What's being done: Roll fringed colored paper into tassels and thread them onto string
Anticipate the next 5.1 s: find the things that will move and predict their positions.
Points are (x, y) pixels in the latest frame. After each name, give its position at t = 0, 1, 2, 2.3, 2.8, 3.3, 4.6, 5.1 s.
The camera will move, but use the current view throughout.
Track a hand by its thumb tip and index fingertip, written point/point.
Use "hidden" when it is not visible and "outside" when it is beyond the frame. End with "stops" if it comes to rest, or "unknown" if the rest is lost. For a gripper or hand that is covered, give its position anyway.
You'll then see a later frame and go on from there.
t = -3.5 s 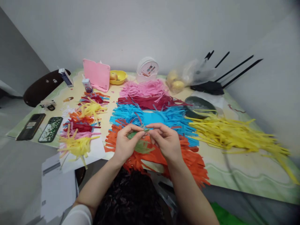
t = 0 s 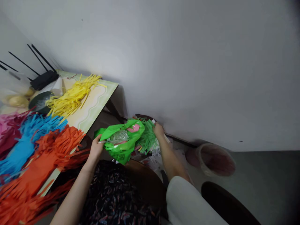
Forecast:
green plastic bag: (120, 139) (58, 168) stops
stack of green fringed paper: hidden (98, 133) outside outside outside outside outside outside
left hand: (107, 139)/(108, 137) (87, 154)/(90, 147) unknown

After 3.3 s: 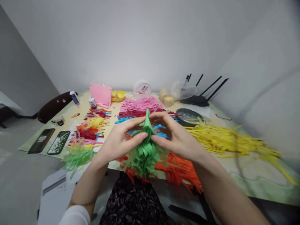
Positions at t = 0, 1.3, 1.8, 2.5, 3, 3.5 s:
stack of green fringed paper: (145, 146) (144, 147) (146, 150) (149, 153) (167, 127) (175, 118)
left hand: (146, 134)/(151, 118) (144, 132)/(151, 122) (139, 128)/(146, 119) (141, 127)/(151, 123) (160, 116)/(166, 105) (167, 109)/(173, 102)
right hand: (149, 136)/(148, 122) (148, 136)/(147, 122) (150, 128)/(143, 132) (150, 126)/(151, 132) (173, 122)/(170, 105) (189, 114)/(183, 102)

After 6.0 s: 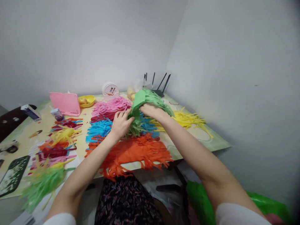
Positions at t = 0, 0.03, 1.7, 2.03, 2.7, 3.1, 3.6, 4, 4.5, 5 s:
stack of green fringed paper: (145, 103) (146, 101) (186, 135) (189, 136) (186, 139) (197, 142) stops
light green fringed paper sheet: (135, 128) (135, 128) (135, 128) (135, 128) (135, 128) (141, 136) (130, 130) (111, 130) (107, 141) (108, 142)
left hand: (130, 121)/(134, 119) (129, 123)/(133, 120) (212, 147)/(204, 134) (206, 149)/(200, 137) (184, 154)/(186, 142) (137, 135)/(137, 134) (125, 127)/(124, 129) (99, 134)/(97, 132) (104, 144)/(106, 142) (102, 144)/(104, 142)

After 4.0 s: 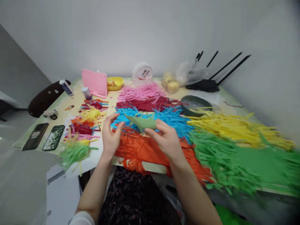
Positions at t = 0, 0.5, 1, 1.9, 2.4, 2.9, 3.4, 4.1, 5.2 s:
light green fringed paper sheet: (142, 123) (134, 135) (136, 136) (147, 114) (149, 122) (154, 130) (148, 137) (149, 139) (148, 143)
left hand: (126, 123)/(124, 120) (130, 136)/(132, 135) (127, 134)/(130, 133) (124, 123)/(126, 118) (142, 125)/(141, 123) (144, 127)/(140, 130) (140, 134)/(141, 137) (141, 138)/(134, 143) (132, 143)/(137, 140)
right hand: (145, 129)/(146, 133) (132, 138)/(135, 142) (142, 132)/(138, 131) (164, 110)/(156, 106) (160, 117)/(151, 116) (169, 126)/(153, 125) (154, 137)/(157, 140) (154, 140)/(161, 142) (160, 142)/(156, 142)

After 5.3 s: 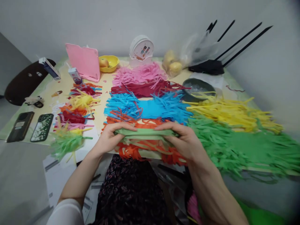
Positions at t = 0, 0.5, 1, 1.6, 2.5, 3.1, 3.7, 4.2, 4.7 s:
light green fringed paper sheet: (145, 134) (142, 137) (141, 139) (139, 138) (140, 144) (125, 130) (139, 123) (123, 124) (131, 133)
left hand: (125, 135)/(134, 133) (132, 137)/(126, 141) (130, 137)/(128, 137) (129, 137)/(131, 135) (129, 145)/(132, 149) (129, 143)/(135, 144) (137, 123)/(143, 119) (109, 109)/(112, 110) (123, 115)/(121, 115)
right hand: (159, 133)/(154, 132) (154, 137)/(153, 136) (152, 139)/(150, 139) (148, 138)/(146, 137) (152, 148)/(146, 152) (142, 148)/(134, 141) (139, 126)/(135, 123) (189, 74)/(187, 78) (191, 85)/(193, 83)

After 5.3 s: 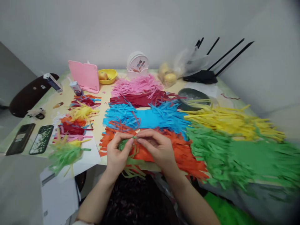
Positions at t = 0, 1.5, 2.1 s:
light green fringed paper sheet: (129, 150) (126, 154) (127, 157)
left hand: (132, 139)/(132, 139) (131, 144)/(131, 146) (134, 148)/(131, 146)
right hand: (138, 140)/(137, 139) (133, 143)/(134, 144) (134, 145)/(134, 145)

